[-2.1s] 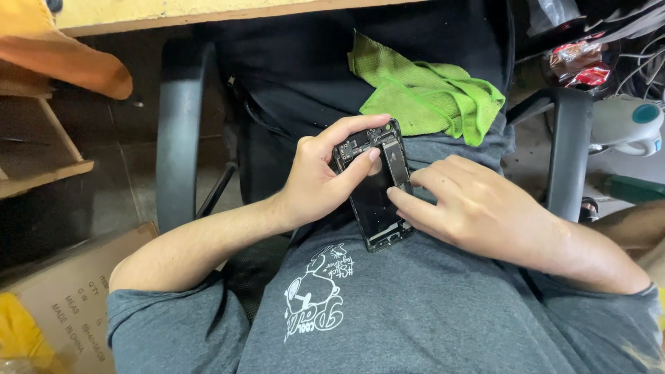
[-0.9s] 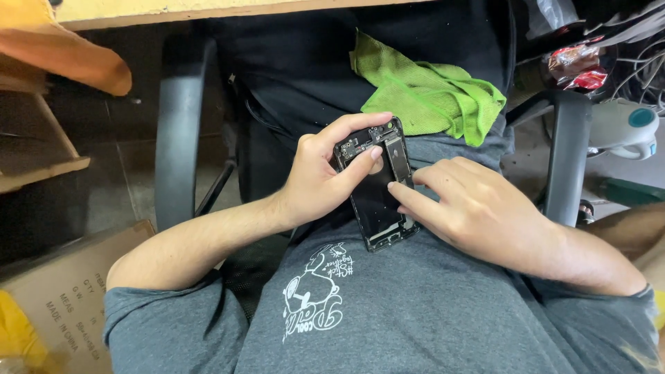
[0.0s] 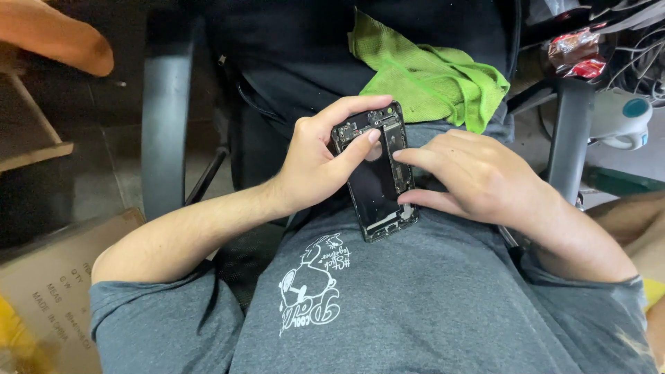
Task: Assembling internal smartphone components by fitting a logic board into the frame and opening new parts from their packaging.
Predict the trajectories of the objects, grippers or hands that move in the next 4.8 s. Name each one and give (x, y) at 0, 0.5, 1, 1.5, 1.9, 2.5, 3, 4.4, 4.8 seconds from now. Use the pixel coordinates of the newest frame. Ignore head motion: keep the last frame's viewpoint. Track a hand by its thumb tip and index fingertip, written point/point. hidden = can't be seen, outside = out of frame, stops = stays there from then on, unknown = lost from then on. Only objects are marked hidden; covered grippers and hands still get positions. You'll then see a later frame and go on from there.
open black smartphone frame with logic board: (376, 171) (375, 171) (377, 172) (387, 172) (394, 174) (394, 174) (396, 175) (393, 179) (392, 179)
left hand: (377, 134)/(388, 101) (375, 133)/(385, 101) (377, 136)/(388, 102) (375, 140)/(373, 118) (363, 136)/(370, 124) (357, 133)/(362, 118) (368, 134)/(367, 119) (372, 134)/(371, 121) (374, 138)/(373, 122)
right hand: (400, 200)/(402, 157) (392, 195)/(415, 120) (402, 169)/(402, 113) (409, 171)/(404, 132) (410, 174)/(405, 133) (409, 174)/(401, 130) (392, 183)/(390, 139) (381, 186)/(378, 140) (383, 189)/(379, 139)

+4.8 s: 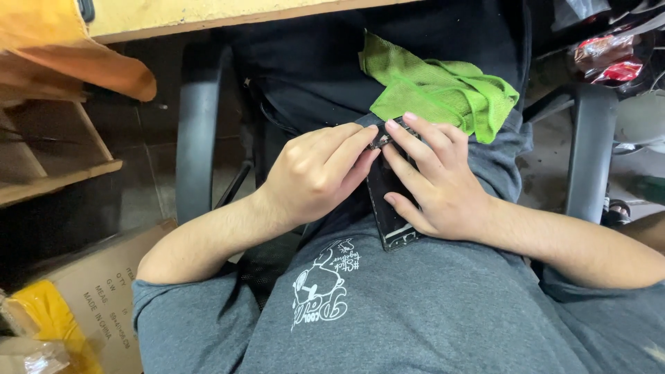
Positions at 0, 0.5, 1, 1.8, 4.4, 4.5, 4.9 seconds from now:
open black smartphone frame with logic board: (393, 185) (394, 185) (392, 184) (394, 184) (389, 46) (381, 35) (324, 15)
left hand: (373, 147)/(372, 132) (372, 146)/(371, 130) (364, 146)/(373, 118) (369, 137)/(378, 120) (314, 55)/(308, 11) (307, 49)/(297, 5) (260, 44)/outside

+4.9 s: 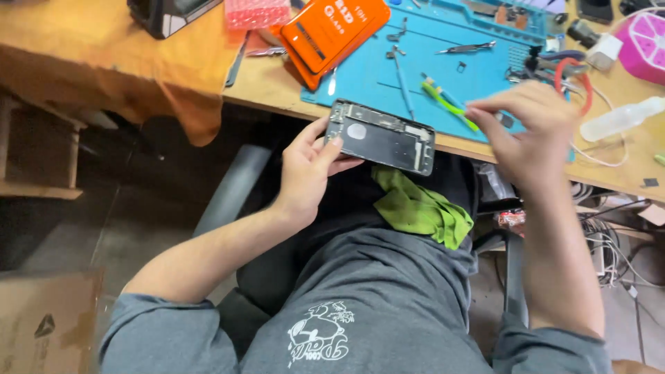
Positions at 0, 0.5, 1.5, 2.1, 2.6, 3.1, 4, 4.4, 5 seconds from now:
open black smartphone frame with logic board: (380, 138) (371, 127) (367, 123) (377, 102) (384, 102) stops
black flex cable assembly: (519, 74) (519, 74) (519, 74) (519, 74) (519, 74) (522, 77) (418, 226) (414, 230) (413, 241)
left hand: (338, 139)/(339, 116) (332, 131)/(333, 109) (326, 125)/(319, 105) (339, 144)/(326, 110) (381, 200)/(385, 203) (391, 220)/(394, 209) (400, 230)/(410, 231) (398, 236)/(404, 227) (399, 244)/(405, 238)
right hand: (464, 108)/(472, 111) (429, 87)/(426, 79) (379, 157)/(380, 111) (385, 140)/(394, 86) (452, 89)/(462, 65) (532, 56)/(541, 52) (440, 221)/(435, 221) (443, 231)/(436, 226) (440, 233)/(426, 237)

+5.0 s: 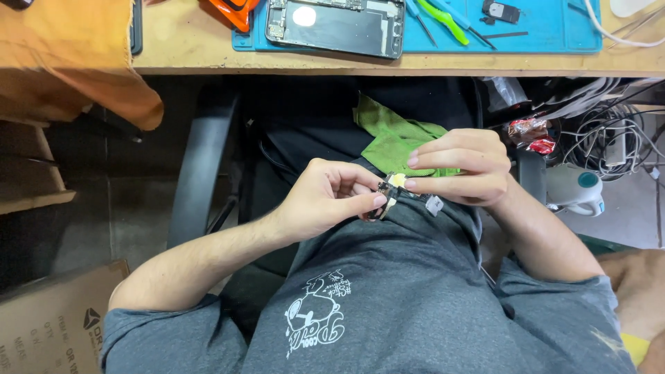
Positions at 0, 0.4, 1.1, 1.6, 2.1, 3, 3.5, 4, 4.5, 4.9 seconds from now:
black flex cable assembly: (399, 191) (400, 193) (392, 165) (389, 162) (382, 163) (384, 157) (383, 159) (379, 161) (382, 153) (383, 151)
left hand: (382, 201)/(388, 192) (380, 197)/(392, 180) (376, 189)/(382, 186) (376, 184)/(379, 187) (371, 175)/(371, 166) (366, 164)/(370, 170) (366, 163)/(368, 168) (364, 168)/(365, 170) (362, 163)/(365, 166) (368, 159)/(364, 168)
right hand: (425, 183)/(411, 189) (418, 187)/(411, 191) (409, 149)/(406, 145) (403, 148)/(401, 141) (396, 157)/(398, 141) (394, 148)/(396, 135) (393, 148)/(395, 135) (391, 152)/(391, 138) (479, 59)/(480, 41) (504, 21)/outside

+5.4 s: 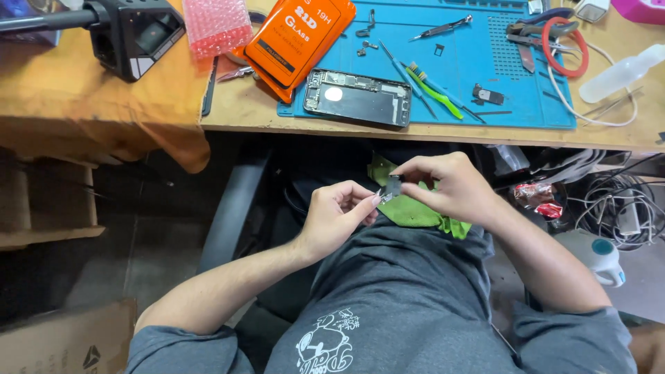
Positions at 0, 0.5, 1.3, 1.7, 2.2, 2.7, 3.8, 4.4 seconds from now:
black flex cable assembly: (390, 190) (472, 55) (483, 59) (483, 59) (483, 59) hidden hidden hidden
orange screen protector packaging: (299, 38) (299, 38) (310, 13) outside (437, 236) (434, 221) (436, 212) (429, 213)
left hand: (379, 199)/(378, 204) (406, 233)/(392, 232) (319, 28)/(293, 10) (330, 1)/outside (417, 255)/(407, 196) (415, 244)/(410, 207) (416, 225)/(401, 240) (404, 240)/(385, 257)
right hand: (401, 189)/(395, 175) (487, 48)/(488, 40) (506, 70)/(516, 47) (509, 95)/(516, 77) (434, 272)/(423, 199) (433, 237)/(426, 198) (425, 227)/(443, 200) (439, 250)/(468, 257)

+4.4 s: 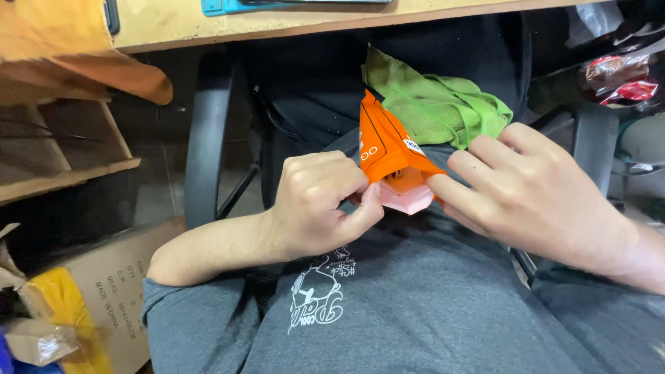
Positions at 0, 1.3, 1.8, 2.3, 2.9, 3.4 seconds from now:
orange screen protector packaging: (392, 154) (408, 141) (417, 141) (408, 129) (400, 124) (392, 134)
white protective sleeve: (404, 196) hidden hidden hidden (499, 87) (502, 96)
left hand: (375, 183)/(350, 206) (397, 160)/(391, 142) (389, 153)/(383, 131) (368, 154)/(369, 123) (355, 153)/(363, 123) (372, 150)/(378, 117)
right hand: (431, 186)/(469, 193) (450, 155)/(463, 159) (434, 143)/(435, 129) (434, 127)/(438, 123) (492, 96)/(498, 85) (517, 90)/(524, 79)

